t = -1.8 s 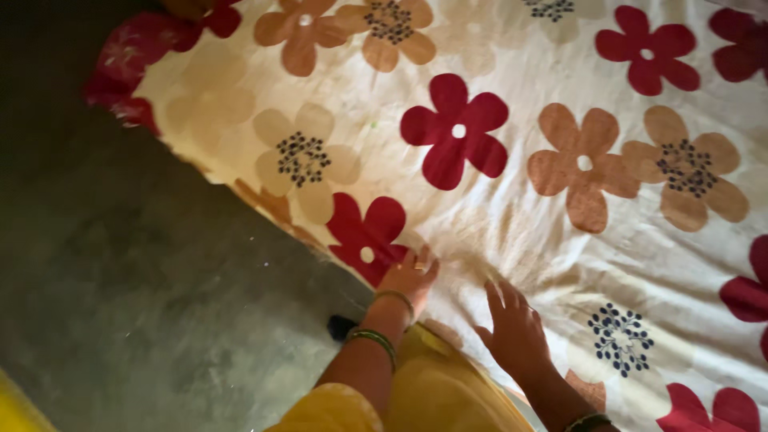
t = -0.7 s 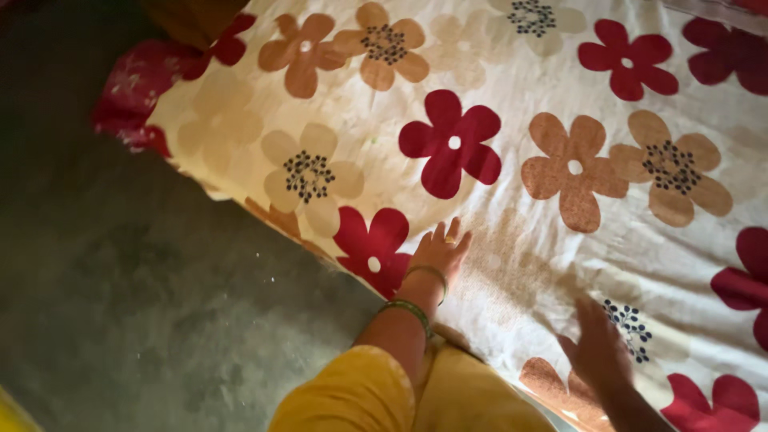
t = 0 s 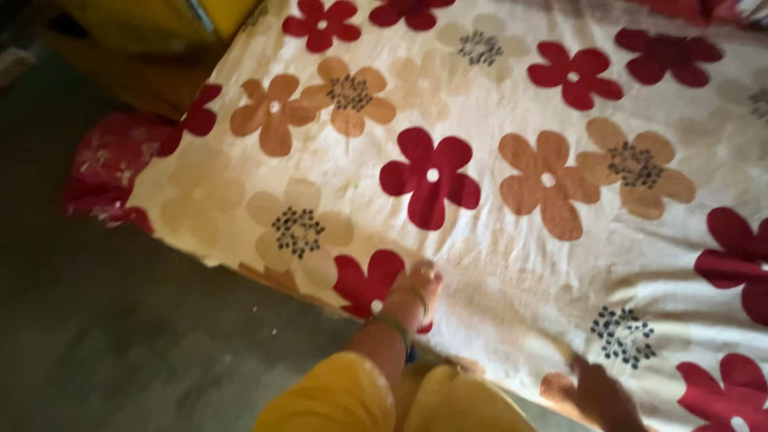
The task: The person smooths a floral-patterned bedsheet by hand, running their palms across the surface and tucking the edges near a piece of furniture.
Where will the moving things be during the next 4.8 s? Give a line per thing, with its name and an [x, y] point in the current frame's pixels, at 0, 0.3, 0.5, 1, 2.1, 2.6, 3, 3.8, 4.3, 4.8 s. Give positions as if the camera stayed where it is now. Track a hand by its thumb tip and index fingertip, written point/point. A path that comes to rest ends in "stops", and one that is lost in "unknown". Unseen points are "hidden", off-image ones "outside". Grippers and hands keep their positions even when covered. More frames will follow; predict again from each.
floral bedsheet: [510, 186] [492, 172] stops
left hand: [421, 308]/[438, 276] [396, 258]/[402, 219] [375, 233]/[373, 194] [277, 210]/[291, 179] [249, 71]/[254, 28] [205, 39]/outside [182, 32]/outside [170, 17]/outside [183, 29]/outside [198, 49]/outside
right hand: [556, 381]/[575, 365] [493, 291]/[500, 258] [444, 267]/[455, 227] [378, 266]/[399, 232] [268, 63]/[285, 26] [220, 32]/outside [195, 23]/outside [173, 2]/outside [181, 8]/outside [190, 29]/outside

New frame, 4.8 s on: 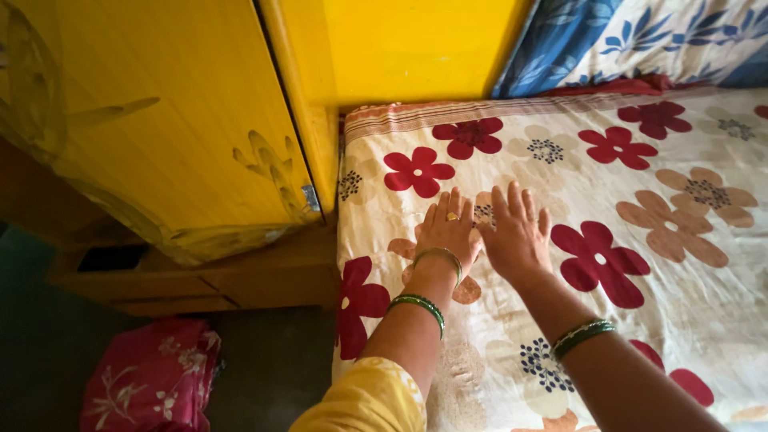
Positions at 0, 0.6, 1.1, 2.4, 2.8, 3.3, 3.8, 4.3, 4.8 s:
left hand: [478, 238]/[467, 196] [545, 232]/[542, 179] [664, 231]/[652, 181] outside outside outside outside outside outside
right hand: [482, 225]/[498, 186] [559, 209]/[587, 166] [678, 212]/[708, 168] outside outside outside outside outside outside

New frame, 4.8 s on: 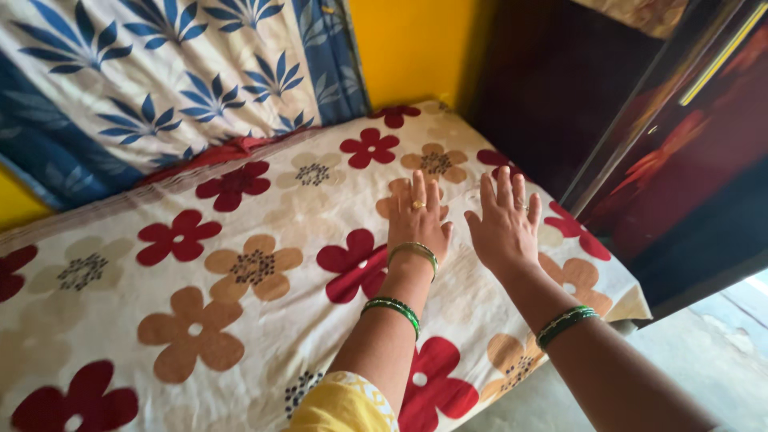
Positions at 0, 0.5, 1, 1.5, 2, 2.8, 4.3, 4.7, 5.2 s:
floral bedsheet: [276, 282] [276, 282] [276, 282] [276, 282] [276, 282] [276, 282] [410, 218] [415, 217] [425, 203]
left hand: [450, 224]/[429, 178] [484, 191]/[467, 144] [552, 176]/[535, 134] [579, 173]/[560, 137] [553, 135]/[532, 102] [550, 123]/[526, 98] [544, 208]/[522, 191] [538, 208]/[533, 205] [527, 194]/[520, 194]
right hand: [468, 213]/[489, 173] [507, 185]/[535, 146] [571, 169]/[591, 132] [589, 165]/[601, 132] [567, 139]/[580, 105] [563, 124]/[564, 93] [539, 199]/[535, 190] [541, 190]/[544, 194] [540, 176]/[536, 171]

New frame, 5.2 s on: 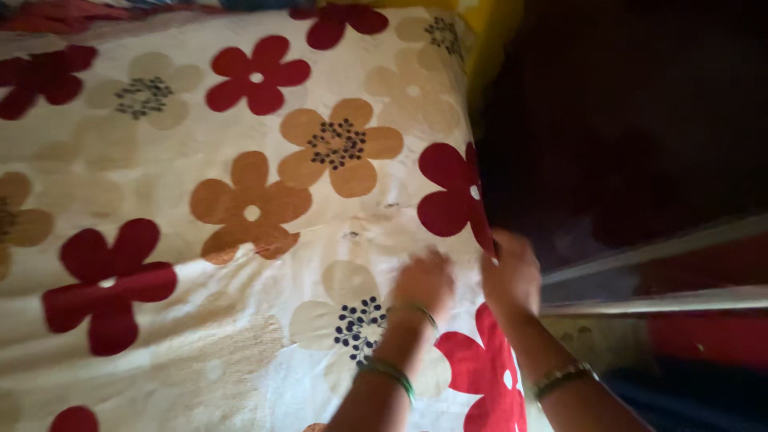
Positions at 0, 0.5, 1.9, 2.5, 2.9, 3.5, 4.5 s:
floral bedsheet: [228, 234] [282, 211] [338, 147] [339, 132] [362, 102] [378, 68] [370, 65]
left hand: [444, 276]/[440, 265] [424, 213]/[405, 183] [429, 215]/[404, 183] [422, 144]/[417, 118] [425, 139]/[423, 114] [410, 116]/[395, 89] [405, 115]/[389, 88]
right hand: [489, 252]/[493, 236] [424, 213]/[437, 179] [419, 126]/[441, 99] [436, 113]/[459, 93] [457, 105]/[463, 108] [414, 96]/[434, 67] [397, 57]/[415, 26]

